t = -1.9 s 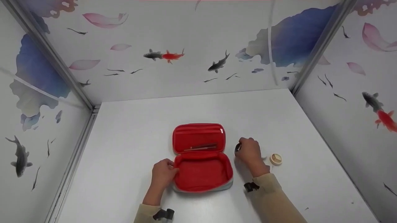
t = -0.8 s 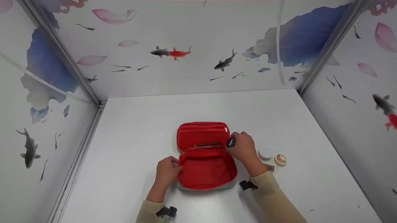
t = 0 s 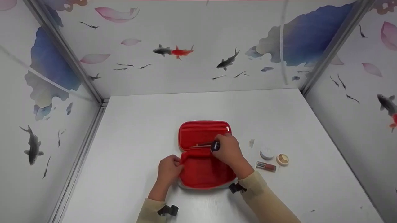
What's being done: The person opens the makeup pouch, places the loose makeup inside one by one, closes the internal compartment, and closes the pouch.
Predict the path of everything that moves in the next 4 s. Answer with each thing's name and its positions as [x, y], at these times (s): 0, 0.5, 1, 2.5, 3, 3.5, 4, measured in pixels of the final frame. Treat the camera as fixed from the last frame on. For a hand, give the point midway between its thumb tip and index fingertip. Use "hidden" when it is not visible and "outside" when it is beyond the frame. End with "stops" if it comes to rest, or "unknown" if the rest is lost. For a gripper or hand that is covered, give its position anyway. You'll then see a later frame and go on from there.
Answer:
dark round jar with letter F: [217, 146] [206, 150] [197, 156] [191, 163] stops
right hand: [216, 147] [206, 152] [197, 158] [191, 161] [199, 158] [208, 153] [217, 150]

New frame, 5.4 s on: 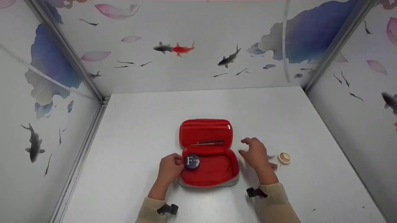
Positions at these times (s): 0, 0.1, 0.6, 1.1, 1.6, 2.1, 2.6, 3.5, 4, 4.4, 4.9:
silver-lidded round jar: [270, 154] [270, 154] [270, 154] [270, 154] [270, 154] [266, 148] [266, 148] [253, 143] [245, 141] [238, 141] [231, 142]
right hand: [244, 146] [245, 146] [253, 148] [262, 146] [266, 146] [265, 148] [265, 148] [252, 142] [244, 139] [237, 140] [230, 141]

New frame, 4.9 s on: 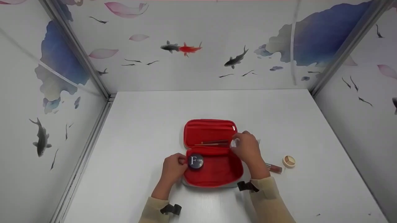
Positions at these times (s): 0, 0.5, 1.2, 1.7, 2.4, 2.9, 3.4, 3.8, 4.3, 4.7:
silver-lidded round jar: [236, 143] [224, 148] [213, 155] [210, 160] stops
right hand: [234, 143] [222, 148] [212, 155] [209, 159] [209, 160] [212, 158] [221, 150] [231, 147] [245, 146] [256, 143]

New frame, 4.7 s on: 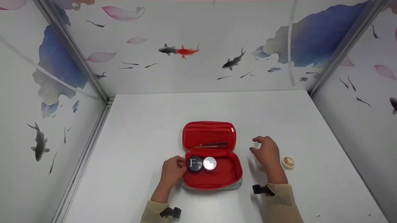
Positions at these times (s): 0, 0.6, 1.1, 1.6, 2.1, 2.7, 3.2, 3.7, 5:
cream and gold round compact: [288, 163] hidden hidden [287, 158] [288, 157] [281, 153] [273, 149] [262, 146] [228, 153]
right hand: [254, 144] [273, 148] [282, 154] [286, 160] [287, 158] [279, 153] [271, 150] [262, 147] [227, 153]

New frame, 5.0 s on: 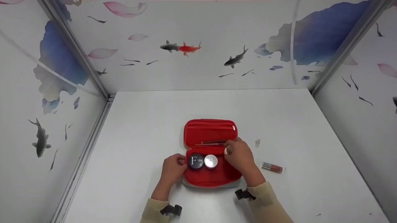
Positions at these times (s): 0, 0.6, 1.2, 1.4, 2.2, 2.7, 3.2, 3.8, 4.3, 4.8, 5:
cream and gold round compact: [230, 151] [223, 158] [222, 160] stops
left hand: [189, 162] [189, 162] [189, 162] [190, 162] [190, 161] [188, 156] [185, 139] [188, 136] [187, 131] [213, 134] [217, 135]
right hand: [228, 151] [222, 158] [222, 161] [222, 162] [222, 159] [233, 146] [240, 130] [240, 127] [239, 127] stops

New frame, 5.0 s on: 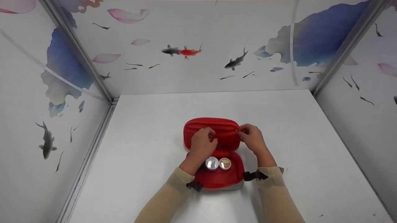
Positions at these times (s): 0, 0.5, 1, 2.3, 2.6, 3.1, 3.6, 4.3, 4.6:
lip gloss tube with silver cap: [275, 168] [275, 168] hidden [267, 165] [259, 161] [230, 162] [208, 170] [200, 177] [200, 179]
left hand: [218, 136] [194, 143] [191, 153] [190, 159] stops
right hand: [240, 131] [241, 133] [259, 148] [269, 165] [259, 163] [232, 163] [211, 171] [204, 176] [205, 177]

